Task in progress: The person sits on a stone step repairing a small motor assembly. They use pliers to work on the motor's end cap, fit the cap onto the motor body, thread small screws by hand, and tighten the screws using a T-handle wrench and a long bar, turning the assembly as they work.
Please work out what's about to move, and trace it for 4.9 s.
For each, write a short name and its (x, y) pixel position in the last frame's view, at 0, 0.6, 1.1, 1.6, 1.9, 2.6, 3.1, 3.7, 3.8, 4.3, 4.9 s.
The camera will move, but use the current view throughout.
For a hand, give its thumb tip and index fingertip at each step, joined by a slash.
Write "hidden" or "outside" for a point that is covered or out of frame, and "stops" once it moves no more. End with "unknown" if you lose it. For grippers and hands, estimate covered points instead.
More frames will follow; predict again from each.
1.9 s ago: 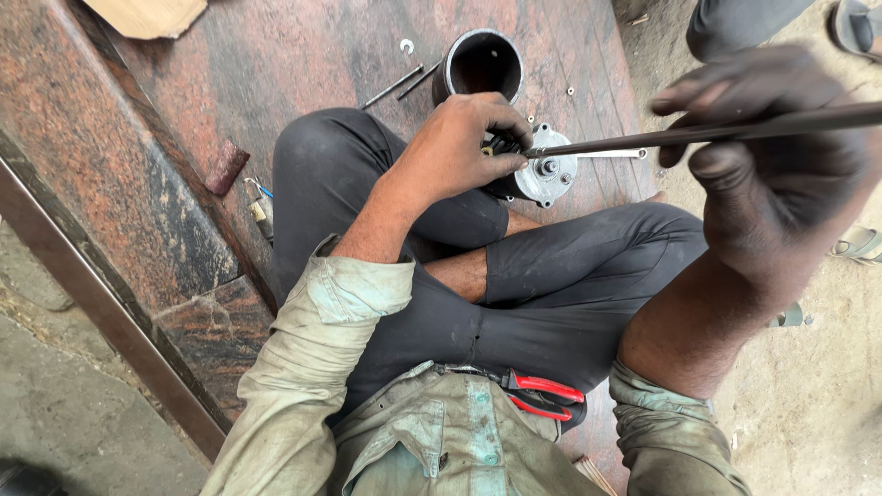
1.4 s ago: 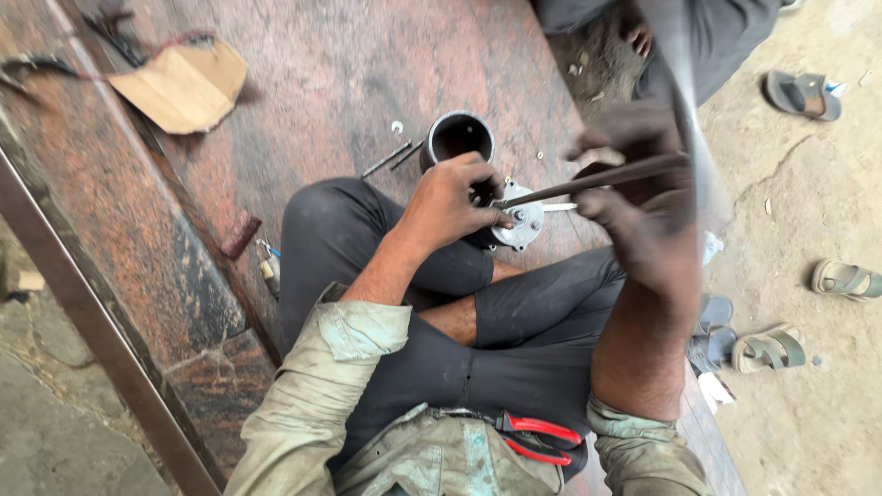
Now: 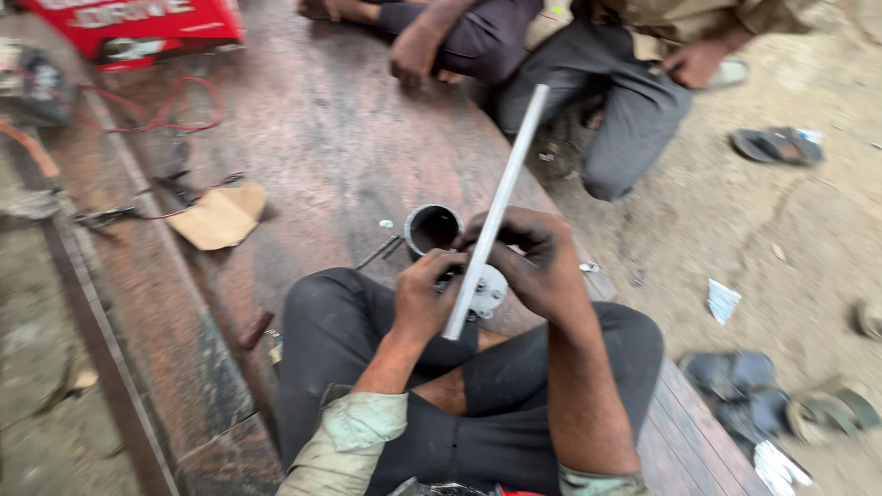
T-handle socket wrench: (485, 234) (476, 290) (469, 239) (448, 231) (468, 221) (458, 227) (423, 216) (396, 202) (407, 208) (482, 232) (476, 227)
motor assembly with silver end cap: (480, 289) (479, 299) (468, 286) (466, 289) stops
left hand: (466, 278)/(465, 257) (479, 328)/(461, 257) (473, 322)/(461, 254) (469, 324)/(456, 257) (469, 326)/(453, 256) (470, 326)/(452, 257) (470, 328)/(453, 258) (469, 325)/(453, 252) stops
right hand: (472, 248)/(471, 225) (502, 280)/(448, 259) (461, 212)/(499, 241) (486, 186)/(475, 149) (527, 198)/(484, 153) (535, 216)/(472, 144) (511, 200)/(488, 129) (491, 260)/(376, 227) (504, 264)/(374, 237) (487, 155)/(494, 137) (513, 182)/(516, 136)

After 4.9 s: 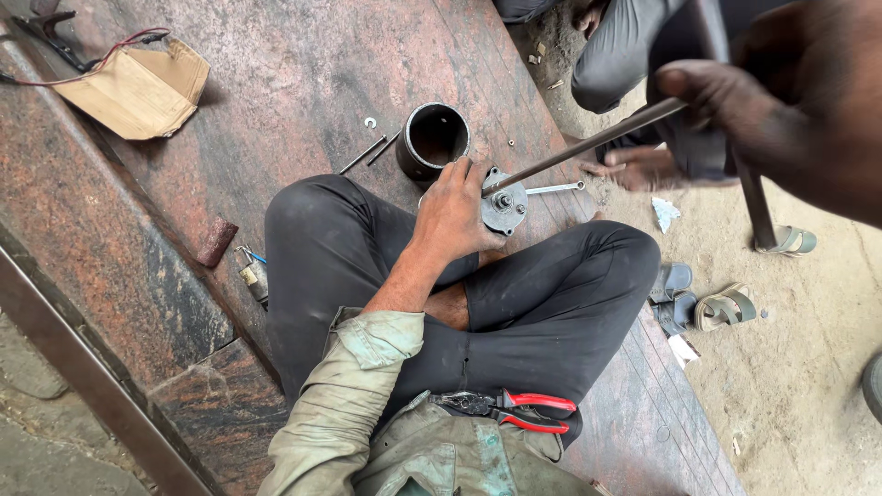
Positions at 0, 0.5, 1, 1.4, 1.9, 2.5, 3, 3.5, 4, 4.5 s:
T-handle socket wrench: (606, 135) (605, 154) (617, 145) (610, 154) (605, 143) (659, 160) (668, 172) (679, 174) (673, 186) (666, 147)
left hand: (499, 236)/(487, 163) (503, 239)/(488, 163) (501, 242)/(486, 164) (504, 243)/(484, 164) (504, 237)/(487, 166) (525, 219)/(525, 202) (528, 218)/(526, 203) (527, 241)/(522, 203) (518, 234)/(521, 193) (523, 230)/(526, 187)
right hand: (682, 83)/(704, 21) (685, 151)/(686, 106) (731, 132)/(685, 78) (676, 136)/(670, 79) (707, 112)/(695, 116) (766, 109)/(740, 114) (723, 191)/(710, 164) (746, 197)/(723, 183) (739, 158)/(724, 89) (694, 154)/(709, 82)

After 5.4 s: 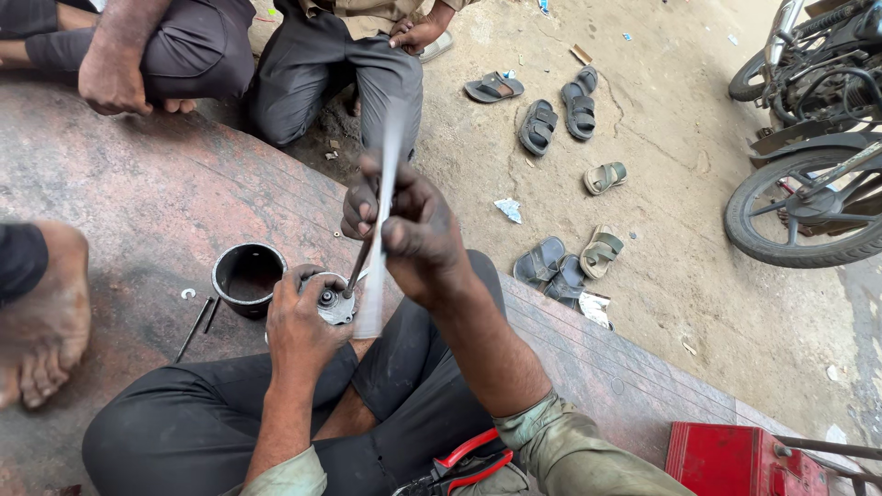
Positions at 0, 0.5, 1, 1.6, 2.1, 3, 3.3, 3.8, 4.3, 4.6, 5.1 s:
T-handle socket wrench: (369, 241) (358, 245) (345, 253) (364, 244) (351, 267) (352, 243) (358, 250) (364, 242) (372, 245) (385, 240) (402, 242)
right hand: (386, 232)/(366, 177) (362, 229)/(345, 194) (361, 233)/(342, 194) (378, 202)/(334, 162) (385, 242)/(390, 205) (411, 194)/(363, 170) (386, 211)/(397, 177) (407, 206)/(411, 183) (420, 222)/(410, 190) (398, 192)/(393, 169) (439, 205)/(426, 216)

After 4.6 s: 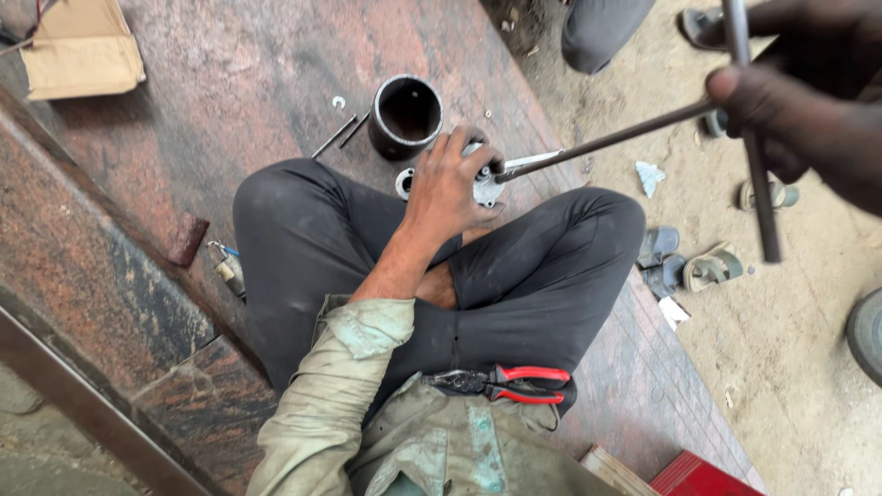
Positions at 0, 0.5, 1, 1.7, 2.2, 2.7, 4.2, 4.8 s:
T-handle socket wrench: (634, 132) (637, 146) (631, 152) (620, 135) (621, 129) (561, 147) (536, 149) (535, 150)
motor assembly with silver end cap: (481, 176) (479, 175) (480, 176) (482, 174) (482, 172) (490, 167) (498, 170) (510, 169)
left hand: (494, 208)/(493, 166) (497, 208)/(494, 169) (496, 210)/(495, 170) (494, 208)/(495, 167) (506, 211)/(499, 165) (509, 174)/(508, 161) (519, 177)/(518, 159) (530, 185)/(521, 167)
right hand: (716, 78)/(704, 49) (727, 122)/(695, 129) (623, 142)/(678, 119) (600, 142)/(651, 120) (676, 108)/(660, 101) (585, 82)/(577, 82) (547, 108)/(536, 111) (546, 118)/(544, 113)

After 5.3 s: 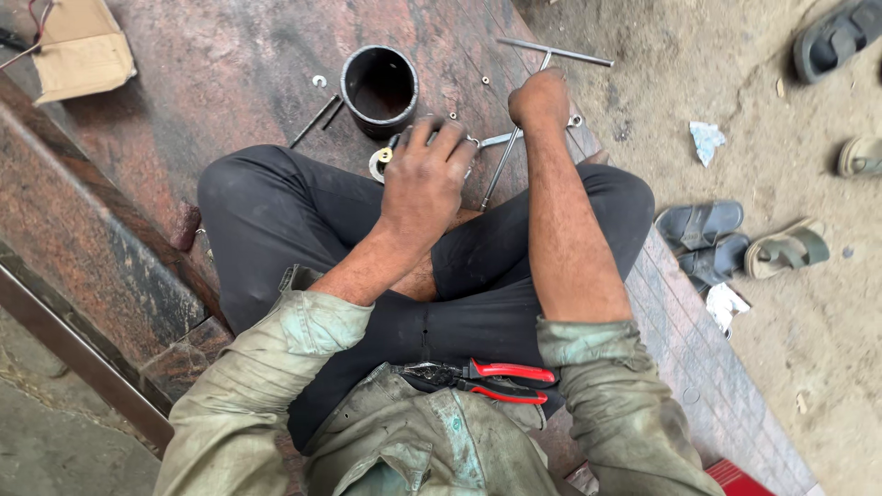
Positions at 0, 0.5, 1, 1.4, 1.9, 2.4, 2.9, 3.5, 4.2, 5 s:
T-handle socket wrench: (518, 127) (501, 105) (489, 102) stops
motor assembly with silver end cap: (430, 154) (415, 146) (401, 147) (394, 138) (398, 136) (394, 136) (390, 141) (416, 144) (422, 148) (424, 150)
small silver washer: (318, 81) (318, 81) (318, 81) (318, 81) (312, 69) hidden hidden (477, 118) (455, 140) (440, 146)
left hand: (461, 164)/(469, 143) (471, 165)/(452, 146) (452, 151)/(447, 145) (444, 151)/(437, 140) (450, 151)/(446, 146) (455, 148)/(440, 140) (443, 151)/(442, 151) (427, 148)/(403, 126) (417, 140)/(403, 116) (419, 136)/(422, 119)
right hand: (520, 90)/(552, 75) (499, 93)/(516, 86) (434, 19)/(439, 19) (318, 50)/(309, 34) (313, 67)/(304, 55) (315, 62)/(313, 55) (422, 30)/(436, 25) (472, 114)/(477, 113) (457, 140)/(461, 130) (447, 144)/(451, 115)

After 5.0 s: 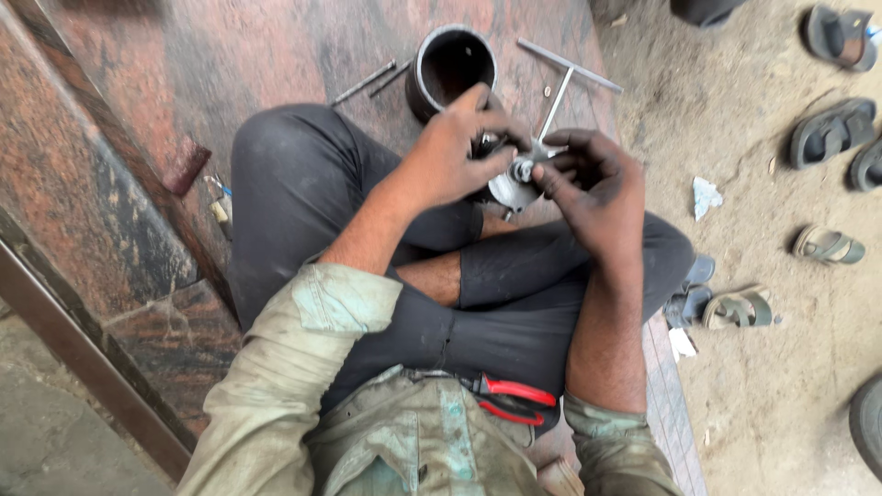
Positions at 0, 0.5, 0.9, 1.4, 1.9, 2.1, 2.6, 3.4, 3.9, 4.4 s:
T-handle socket wrench: (550, 117) (550, 117) (550, 117) (543, 114) (613, 140) (707, 218) (614, 261) (613, 251) stops
motor assembly with silver end cap: (513, 172) (510, 164) (510, 167) (503, 166) (499, 159) (503, 165) (511, 168) stops
left hand: (512, 156)/(522, 140) (525, 178)/(528, 145) (525, 185)/(527, 149) (513, 186)/(519, 153) (514, 177)/(512, 142) (511, 182)/(515, 145) (519, 187)/(524, 156) stops
right hand: (536, 171)/(549, 143) (545, 158)/(555, 130) (576, 140)/(576, 125) (497, 159)/(500, 126) (595, 185)/(590, 189) (658, 301)/(647, 292) (602, 340)/(594, 322) (600, 330)/(593, 313) stops

